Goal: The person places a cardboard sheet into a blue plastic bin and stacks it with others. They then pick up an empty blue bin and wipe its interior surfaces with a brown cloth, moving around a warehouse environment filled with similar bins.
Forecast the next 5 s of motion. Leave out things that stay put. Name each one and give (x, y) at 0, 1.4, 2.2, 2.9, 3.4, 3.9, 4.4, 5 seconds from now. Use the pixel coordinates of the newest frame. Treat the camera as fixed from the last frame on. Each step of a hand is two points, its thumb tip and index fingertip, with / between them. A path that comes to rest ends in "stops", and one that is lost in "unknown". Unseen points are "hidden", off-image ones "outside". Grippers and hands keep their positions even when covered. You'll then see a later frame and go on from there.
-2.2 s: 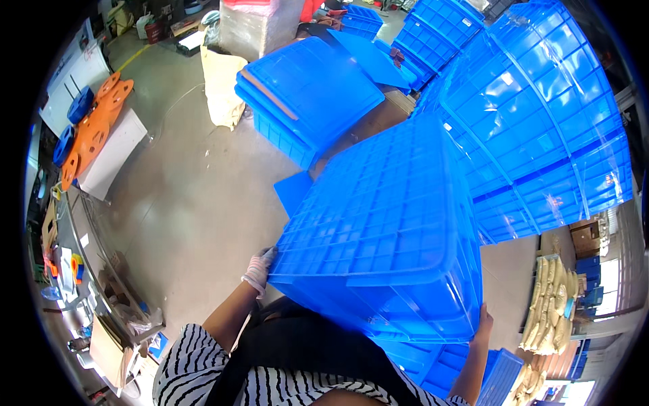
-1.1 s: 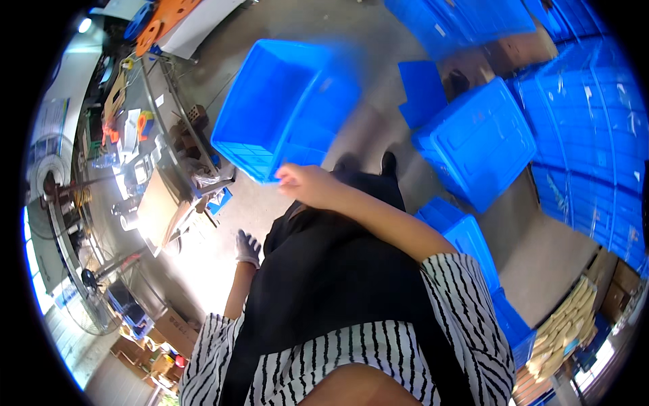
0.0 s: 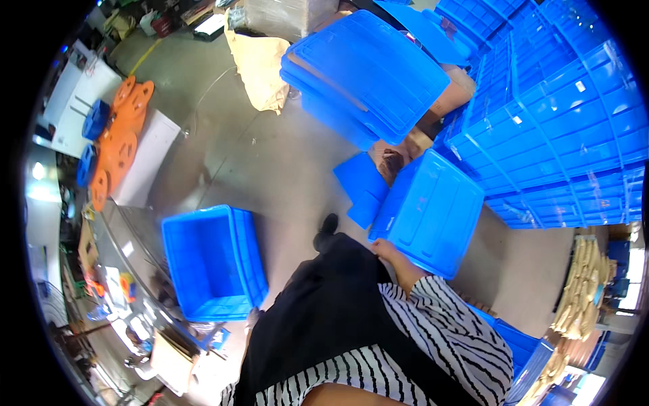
blue plastic bin lid: (367, 73) (378, 42) (430, 37) (417, 35) stops
brown cardboard sheet: (330, 85) (330, 85) (330, 85) (330, 85) (330, 85) (330, 85) (351, 84) (352, 85)
dark brown cloth: hidden hidden (409, 66) (400, 66) (434, 108) (430, 136) (394, 133) (391, 112)
reddish-brown rag: hidden hidden (369, 108) (369, 108) (376, 109) (397, 61) (391, 51) (391, 51)
left hand: (266, 306)/(265, 304) (313, 60)/(306, 62) (310, 59)/(309, 64) (315, 118)/(313, 118) (365, 91)/(369, 89) (384, 56)/(378, 58) (330, 82)/(324, 88) (319, 84)/(321, 88)
right hand: (374, 249)/(376, 246) (433, 141)/(429, 152) (457, 64)/(451, 70) (408, 71)/(407, 76) (472, 116)/(462, 108) (462, 147)/(456, 137) (397, 123)/(406, 127) (389, 100)/(389, 104)

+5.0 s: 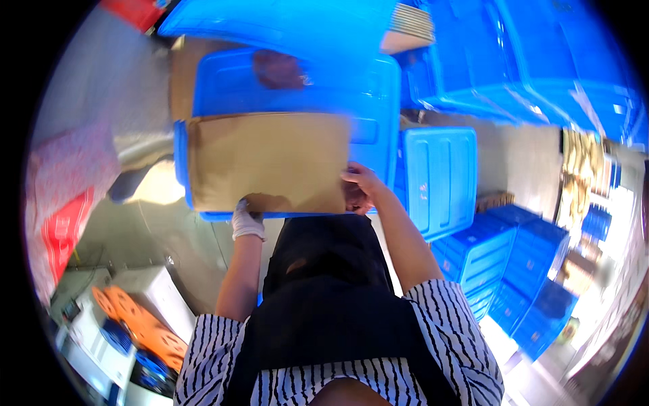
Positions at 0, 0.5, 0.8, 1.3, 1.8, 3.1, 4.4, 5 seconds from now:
large blue plastic bin: (226, 321) (226, 321) (226, 321) (226, 321) (226, 321) (226, 321) (299, 328) (305, 338)
brown cardboard sheet: (269, 162) (299, 179) (441, 223) (432, 157) hidden hidden hidden hidden
dark brown cloth: (354, 195) (378, 247) (442, 305) (415, 230) (413, 234) (290, 337) (311, 305) (316, 301)
left hand: (239, 200)/(243, 198) (262, 213)/(261, 206) (372, 249)/(368, 231) (325, 274)/(320, 261) (285, 302)/(283, 298) (355, 338)/(354, 335) (329, 355)/(331, 357) (327, 355)/(327, 358)
right hand: (339, 175)/(337, 167) (373, 236)/(374, 212) (449, 290)/(457, 275) (423, 223)/(438, 211) (412, 227)/(419, 227) (277, 344)/(274, 339) (313, 301)/(311, 307) (324, 300)/(320, 306)

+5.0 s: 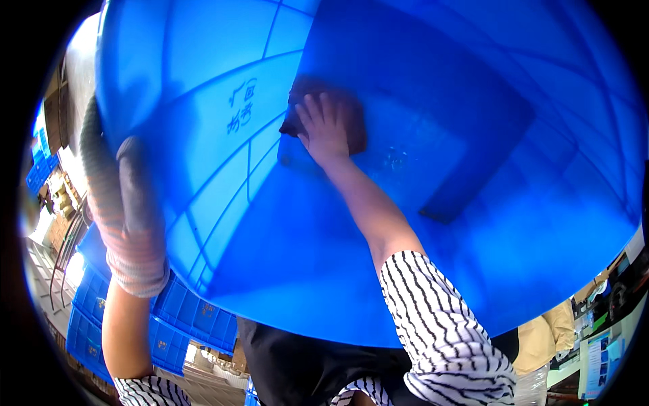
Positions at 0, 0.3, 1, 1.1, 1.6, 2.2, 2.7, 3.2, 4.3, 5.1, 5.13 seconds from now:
large blue plastic bin: (375, 157) (373, 152) (363, 121) (373, 125) (389, 106) (465, 125) (494, 134) (502, 152) (369, 166) (356, 160) (357, 161)
dark brown cloth: (327, 117) (426, 161) (324, 111) (317, 152) (356, 37) (478, 126) (489, 116) (462, 89) (371, 81) (332, 148) (332, 149)
left hand: (126, 141)/(109, 87) (142, 146)/(108, 99) (158, 163)/(111, 95) (161, 156)/(115, 87) (150, 165)/(111, 111) (138, 153)/(116, 116) (130, 156)/(110, 125) (130, 147)/(114, 118) (133, 136)/(112, 105) (150, 135)/(125, 88) (149, 136)/(127, 85)
right hand: (307, 137)/(306, 107) (408, 172)/(413, 147) (298, 128)/(299, 103) (298, 167)/(289, 147) (318, 43)/(317, 16) (453, 104)/(484, 107) (470, 104)/(492, 90) (450, 93)/(462, 67) (339, 87)/(345, 62) (313, 170)/(297, 163) (311, 170)/(295, 163)

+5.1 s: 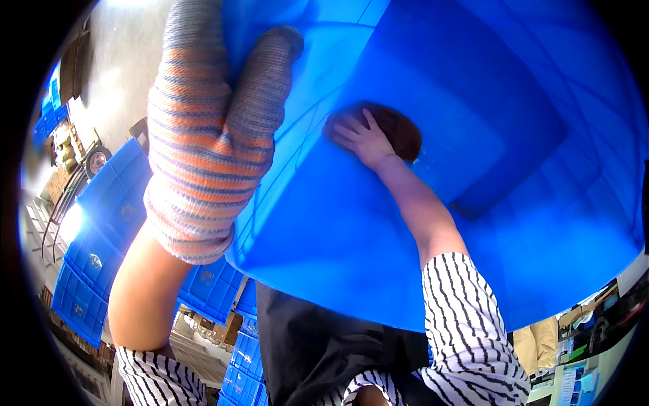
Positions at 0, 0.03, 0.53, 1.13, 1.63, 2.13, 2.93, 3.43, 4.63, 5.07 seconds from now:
large blue plastic bin: (431, 147) (431, 148) (438, 146) (432, 153) (428, 153) (464, 166) (522, 315) stops
dark brown cloth: (380, 130) (381, 131) (381, 129) (380, 126) (407, 143) (467, 205) (422, 401) (455, 386) (450, 383) (375, 384)
left hand: (284, 46)/outside (284, 46)/outside (284, 35)/outside (283, 37)/outside (301, 37)/outside (292, 12)/outside (327, 325)/(334, 306) (457, 388)/(470, 376) (456, 382)/(474, 374) (459, 375)/(478, 369)
right hand: (358, 147)/(342, 138) (355, 147)/(340, 137) (354, 143)/(340, 134) (351, 136)/(337, 123) (377, 154)/(360, 143) (468, 208)/(464, 197) outside/(421, 401) (455, 385)/(452, 387) (449, 382)/(448, 382) (382, 380)/(382, 382)

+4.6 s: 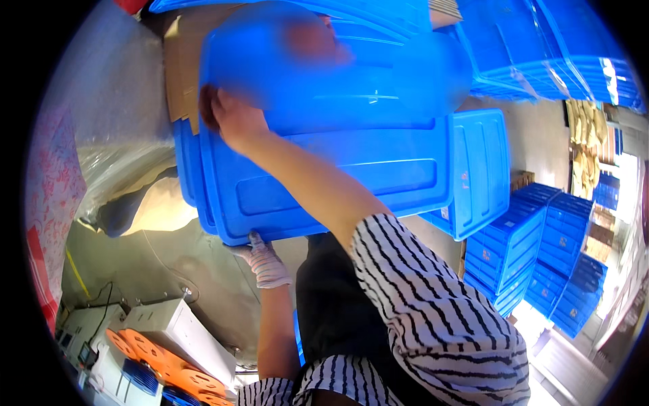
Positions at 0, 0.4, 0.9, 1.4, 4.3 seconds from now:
large blue plastic bin: (297, 335) (297, 335) (297, 335) (332, 347) hidden
dark brown cloth: (213, 107) (424, 139) (238, 181) (352, 330) (304, 281)
left hand: (253, 229)/(225, 237) (252, 228)/(224, 235) (268, 255)/(240, 258) (379, 343)/(373, 351) unknown
right hand: (221, 116)/(217, 98) (404, 154)/(408, 130) (254, 189)/(238, 178) (345, 328)/(342, 328) (311, 280)/(310, 276)

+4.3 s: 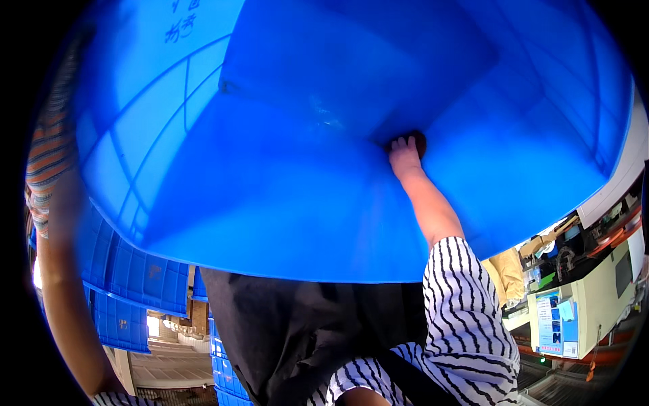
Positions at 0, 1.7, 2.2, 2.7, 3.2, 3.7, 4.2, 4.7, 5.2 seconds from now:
large blue plastic bin: hidden hidden hidden (336, 99) (312, 69) (320, 66) (312, 63) (321, 52) (330, 31)
dark brown cloth: (410, 143) (420, 134) (411, 140) (409, 118) (275, 82) (321, 89) (308, 93) (294, 91) (316, 48)
right hand: (397, 156)/(395, 150) (401, 148)/(395, 144) (404, 152)/(400, 150) (401, 131)/(408, 113) (243, 87)/(239, 84) (276, 96)/(263, 91) (273, 99)/(266, 94) (259, 94)/(249, 87) (281, 46)/(280, 27)

